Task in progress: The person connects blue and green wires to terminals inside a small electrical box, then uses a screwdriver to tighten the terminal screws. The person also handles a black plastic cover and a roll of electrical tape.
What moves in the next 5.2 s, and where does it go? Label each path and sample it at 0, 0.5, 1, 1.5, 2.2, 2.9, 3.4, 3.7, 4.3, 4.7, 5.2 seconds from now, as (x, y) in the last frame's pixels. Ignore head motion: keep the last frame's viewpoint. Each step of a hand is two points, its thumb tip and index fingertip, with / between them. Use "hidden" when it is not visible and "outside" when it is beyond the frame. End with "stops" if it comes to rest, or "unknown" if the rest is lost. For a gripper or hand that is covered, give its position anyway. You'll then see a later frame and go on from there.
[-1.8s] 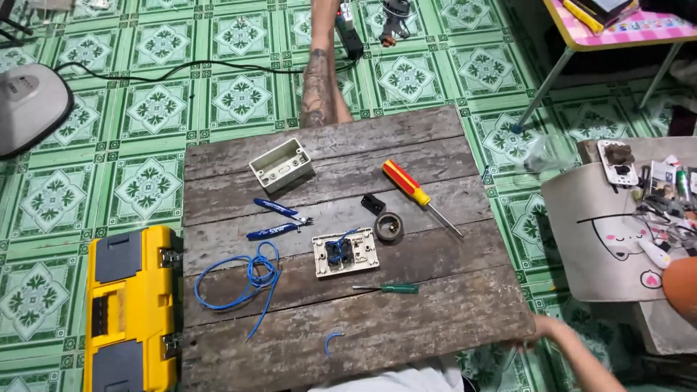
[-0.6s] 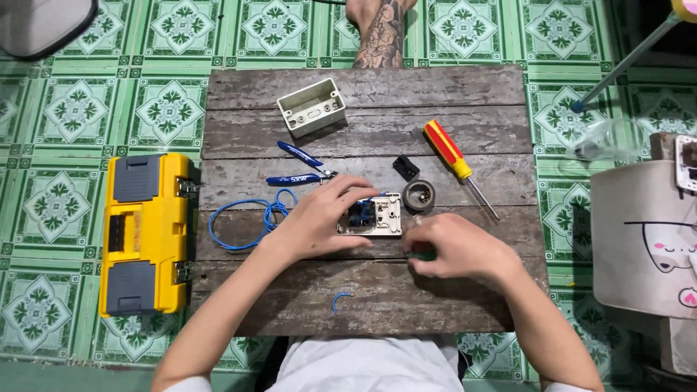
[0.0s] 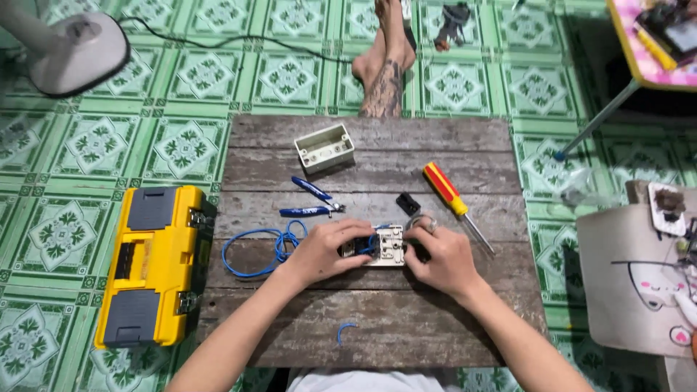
left hand: (370, 256)/(373, 232) (370, 252)/(375, 229) (371, 264)/(375, 229) (369, 261)/(373, 229) (371, 261)/(374, 228) (376, 256)/(377, 233) (374, 257)/(379, 237) (372, 257)/(379, 237) (377, 258)/(388, 231) (374, 260)/(379, 229) (368, 258)/(374, 228)

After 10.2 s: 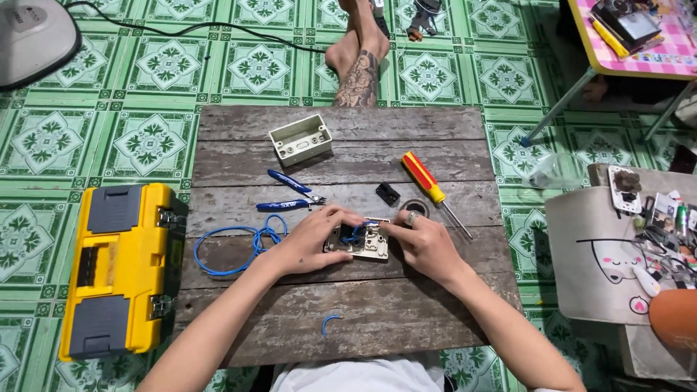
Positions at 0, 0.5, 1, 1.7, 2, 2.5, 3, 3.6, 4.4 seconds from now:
left hand: (352, 256)/(355, 229) (351, 258)/(355, 229) (350, 258)/(355, 228) (348, 252)/(352, 233) (351, 253)/(357, 235) (351, 252)/(359, 237) (357, 250)/(363, 239) (360, 251)/(370, 238) (361, 258)/(363, 238)
right hand: (398, 231)/(382, 230) (393, 230)/(385, 230) (390, 232)/(385, 228) (399, 237)/(396, 233) (396, 235)/(393, 234) (395, 230)/(392, 230) (397, 234)/(391, 233) (401, 234)/(398, 232) (396, 240)/(397, 227)

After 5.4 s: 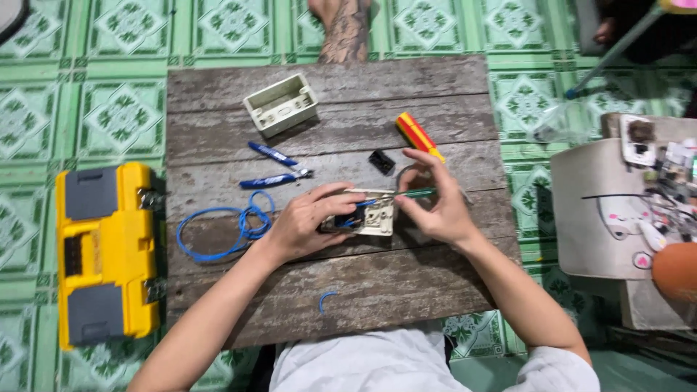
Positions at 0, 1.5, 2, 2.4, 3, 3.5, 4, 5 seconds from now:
small green-handled screwdriver: (409, 194) (408, 188) (407, 188) (406, 189) (408, 188) (419, 171) (396, 176) (380, 183)
left hand: (355, 226)/(356, 208) (349, 224)/(351, 205) (351, 223)/(352, 204) (352, 224)/(352, 204) (351, 224)/(351, 204) (351, 223)/(351, 200) (352, 228)/(347, 199) (350, 191)/(352, 193)
right hand: (393, 198)/(405, 148) (401, 184)/(401, 145) (397, 190)/(399, 146) (395, 195)/(399, 145) (400, 187)/(398, 152) (426, 159)/(411, 149) (404, 174)/(387, 170) (387, 188)/(375, 180)

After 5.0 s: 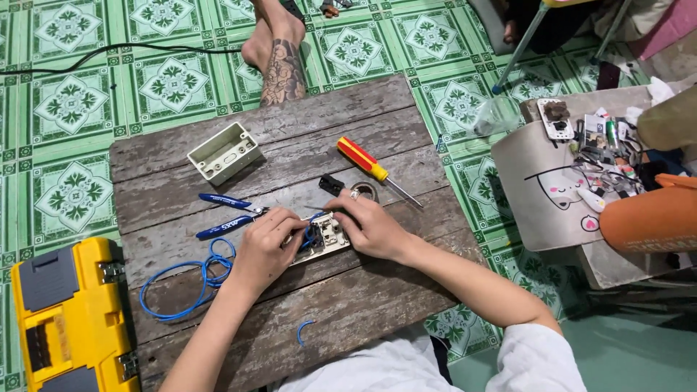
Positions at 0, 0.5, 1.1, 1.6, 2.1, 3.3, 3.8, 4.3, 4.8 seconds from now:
white socket plate with black terminals and blue wires: (319, 236) (314, 238) (310, 237) (305, 243) (308, 243) (310, 243) (309, 244) (303, 245) (300, 242)
small green-handled screwdriver: (331, 211) (326, 221) (325, 226) (321, 226) (360, 218) (335, 224) (325, 225) hidden hidden
right hand: (338, 215)/(327, 210) (323, 226)/(317, 220) (317, 231)/(319, 226) (319, 229)/(311, 223) (335, 217)/(326, 199) (333, 225)/(322, 214) (327, 230)/(312, 228) (330, 218)/(298, 228) (331, 221)/(300, 221)

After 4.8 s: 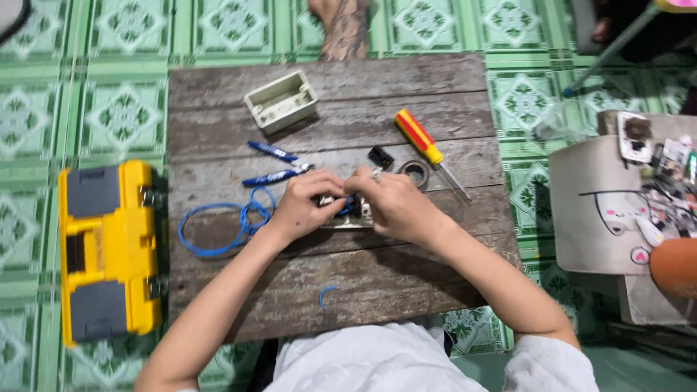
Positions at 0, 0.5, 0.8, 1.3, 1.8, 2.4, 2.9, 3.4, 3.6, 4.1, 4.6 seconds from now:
white socket plate with black terminals and blue wires: (344, 209) (344, 207) (342, 207) (352, 207) (352, 209) (352, 208) (352, 206) (352, 204) (349, 206) (358, 205) (365, 207)
small green-handled screwdriver: hidden hidden hidden (393, 183) (403, 189) (386, 197) hidden hidden hidden hidden hidden
left hand: (346, 198)/(344, 197) (351, 196)/(351, 198) (350, 196)/(351, 196) (351, 195)/(353, 194) (350, 197)/(355, 194) (350, 198)/(353, 196) (351, 197)/(353, 195) (350, 194)/(352, 190) (350, 195)/(351, 191) (355, 196)/(358, 193) (356, 197)/(360, 195)
right hand: (380, 194)/(351, 188) (370, 186)/(336, 184) (371, 191)/(335, 184) (384, 180)/(367, 173) (408, 197)/(393, 183) (382, 199)/(380, 199) (382, 197)/(378, 195) (381, 194)/(378, 193) (381, 195)/(378, 194) (379, 192)/(380, 193) (384, 187)/(385, 192)

